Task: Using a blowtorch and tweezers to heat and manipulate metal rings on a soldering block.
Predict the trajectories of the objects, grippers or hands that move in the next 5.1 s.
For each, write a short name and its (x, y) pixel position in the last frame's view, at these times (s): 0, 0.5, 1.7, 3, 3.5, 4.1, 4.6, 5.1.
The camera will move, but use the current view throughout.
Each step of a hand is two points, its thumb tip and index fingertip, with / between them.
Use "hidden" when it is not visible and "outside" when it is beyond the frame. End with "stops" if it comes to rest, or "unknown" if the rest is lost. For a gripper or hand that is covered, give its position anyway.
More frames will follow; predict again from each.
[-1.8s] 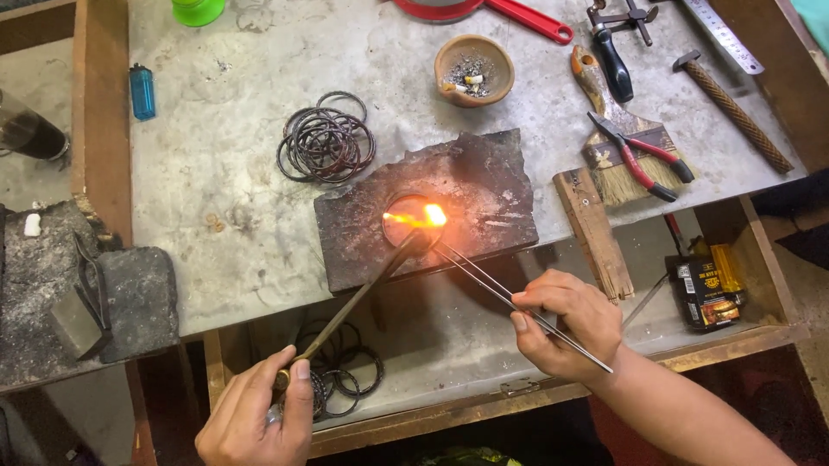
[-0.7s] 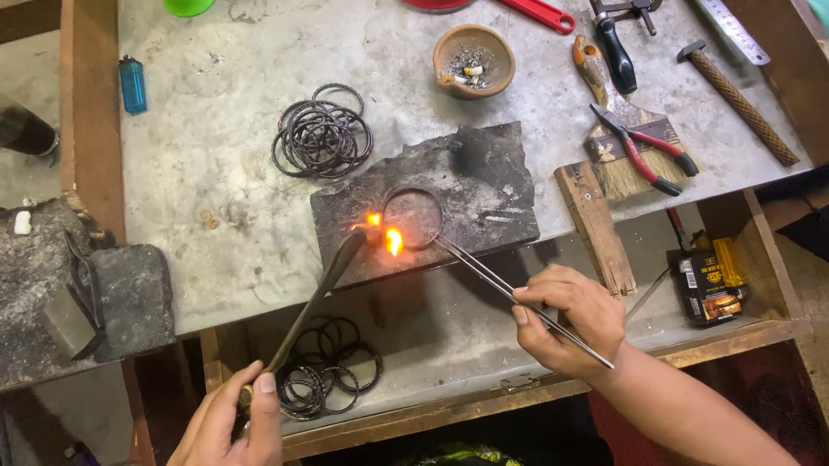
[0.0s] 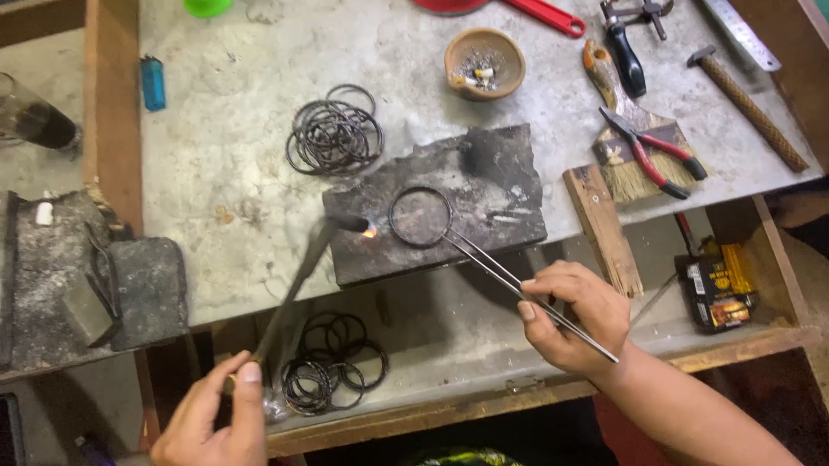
brass blowtorch: (288, 303) (316, 299) (307, 275) (342, 271) (347, 278) (283, 261) (292, 264) (310, 272)
left hand: (250, 370)/(246, 353) (273, 358)/(270, 355) (258, 338)/(253, 328) (281, 331)/(272, 316) (286, 335)/(281, 320) (231, 321)/(228, 312) (244, 321)/(239, 312) (252, 336)/(244, 320)

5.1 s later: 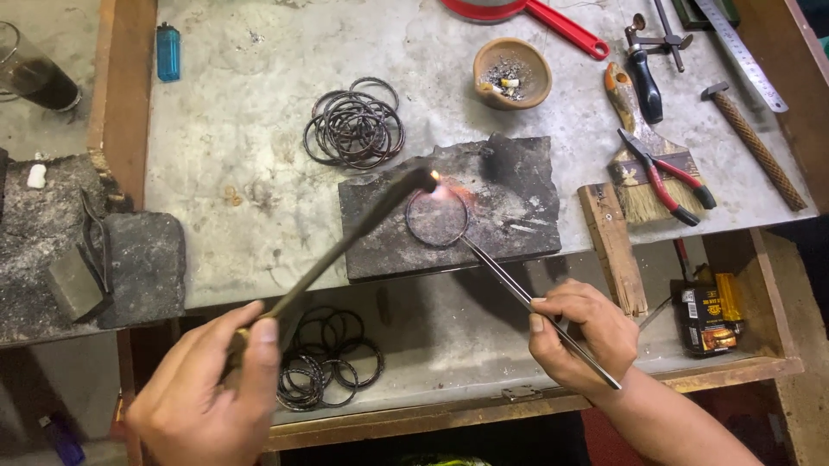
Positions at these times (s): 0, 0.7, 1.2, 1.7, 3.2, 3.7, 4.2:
brass blowtorch: (329, 261) (296, 277) (324, 305) (289, 279) (298, 307) (348, 310) (374, 290)
long steel tweezers: (541, 312) (541, 311) (542, 313) (541, 313) (542, 313) (553, 314) (562, 302)
left hand: (267, 322)/(257, 305) (229, 345)/(230, 335) (256, 376)/(253, 353) (217, 347)/(220, 337) (231, 394)/(224, 364) (279, 378)/(273, 358) (308, 346)/(299, 335)
right hand: (537, 312)/(540, 306) (536, 311)/(539, 305) (536, 311)/(538, 305) (536, 312)/(538, 304) (536, 312)/(537, 305) (543, 311)/(547, 300) (560, 302)/(561, 295)

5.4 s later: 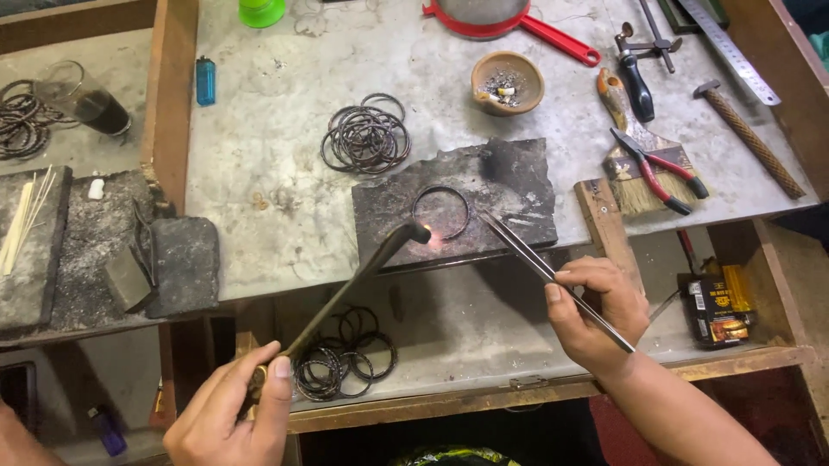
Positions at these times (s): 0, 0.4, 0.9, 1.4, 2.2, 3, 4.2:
brass blowtorch: (337, 300) (372, 276) (365, 240) (330, 245) (366, 286) (202, 294) (279, 279)
long steel tweezers: (556, 281) (557, 287) (554, 287) (552, 286) (551, 292) (501, 272) (566, 305)
left hand: (283, 359)/(278, 346) (316, 329)/(309, 317) (312, 290)/(306, 281) (277, 298)/(274, 289) (305, 342)/(302, 332) (206, 403)/(199, 365) (240, 347)/(237, 335)
right hand: (553, 283)/(565, 280) (554, 288)/(561, 286) (552, 289)/(558, 285) (551, 288)/(558, 284) (554, 299)/(561, 291) (489, 276)/(494, 268) (557, 310)/(554, 296)

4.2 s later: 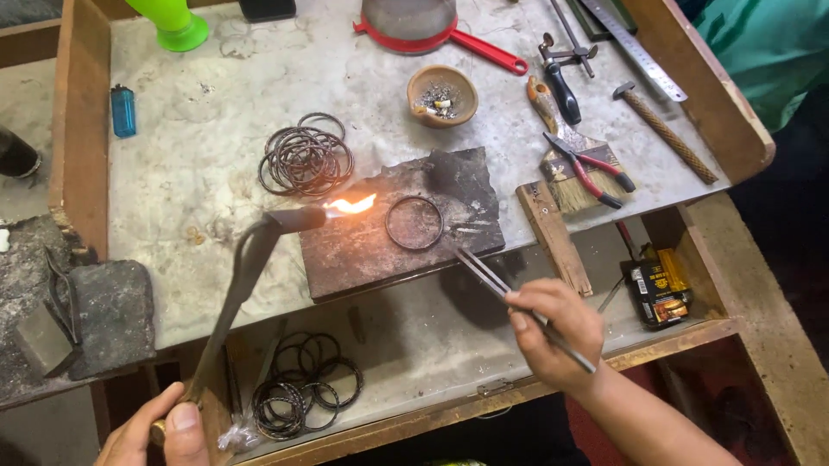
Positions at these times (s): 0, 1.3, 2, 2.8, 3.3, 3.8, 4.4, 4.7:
brass blowtorch: (228, 317) (302, 303) (324, 303) (347, 315) (352, 312) (356, 306) (331, 302) (227, 310)
long steel tweezers: (525, 309) (512, 307) (504, 309) (542, 216) (528, 203) (515, 194) (518, 185) (538, 151)
left hand: (188, 400)/(186, 384) (262, 365)/(254, 351) (279, 359)/(274, 350) (295, 362)/(289, 359) (298, 358)/(291, 353) (302, 358)/(291, 351) (280, 361)/(269, 351) (199, 383)/(193, 368)
right hand: (517, 315)/(512, 301) (507, 320)/(512, 298) (500, 319)/(503, 299) (517, 233)/(507, 222) (508, 219)/(498, 214) (494, 210)/(484, 205) (501, 194)/(491, 192) (521, 161)/(514, 153)

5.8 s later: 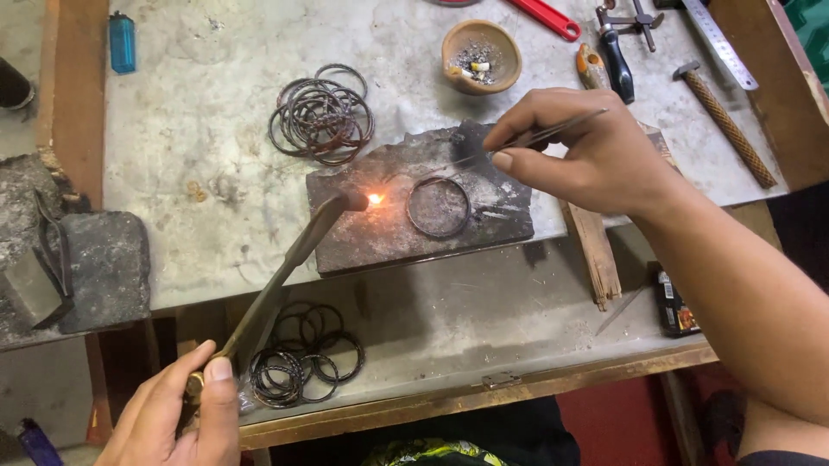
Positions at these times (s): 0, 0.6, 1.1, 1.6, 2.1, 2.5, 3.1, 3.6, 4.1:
brass blowtorch: (269, 290) (322, 277) (324, 263) (325, 273) (339, 265) (342, 264) (341, 262) (346, 263) (330, 285)
long steel tweezers: (531, 137) (534, 189) (563, 252) (509, 294) (500, 291) (496, 287) stops
dark metal ring: (438, 207) (428, 229) (442, 226) (442, 226) (442, 226) (442, 226) (454, 230) (450, 233) (448, 226)
left hand: (220, 364)/(211, 344) (267, 329)/(261, 325) (268, 313)/(264, 308) (271, 328)/(265, 316) (285, 314)/(279, 306) (287, 312)/(279, 306) (285, 312)/(279, 302) (289, 309)/(284, 299) (263, 344)/(260, 328)
right hand: (496, 155)/(491, 146) (516, 198)/(513, 179) (543, 253)/(536, 237) (492, 302)/(504, 289) (486, 298)/(496, 285) (483, 295)/(494, 282) (491, 293)/(485, 289) (491, 299)/(481, 294) (486, 297)/(476, 286)

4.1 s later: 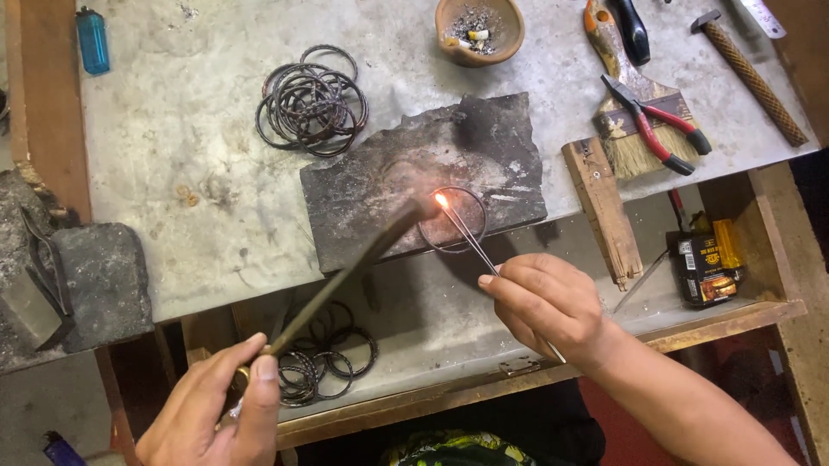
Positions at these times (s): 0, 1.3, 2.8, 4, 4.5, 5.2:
brass blowtorch: (332, 287) (329, 291) (240, 295) (297, 323) (290, 293) (355, 302)
long steel tweezers: (503, 280) (490, 246) (594, 227) (673, 118) (684, 170) (671, 136)
dark metal ring: (452, 219) (446, 190) stops
left hand: (266, 356)/(262, 338) (275, 363)/(265, 348) (199, 420)/(186, 378) (227, 404)/(225, 384) (224, 377)/(220, 346) (288, 378)/(279, 346)
right hand: (497, 288)/(486, 278) (482, 250)/(478, 239) (559, 224)/(575, 209) (725, 191)/(720, 155) (648, 179)/(655, 152) (655, 137)/(655, 126)

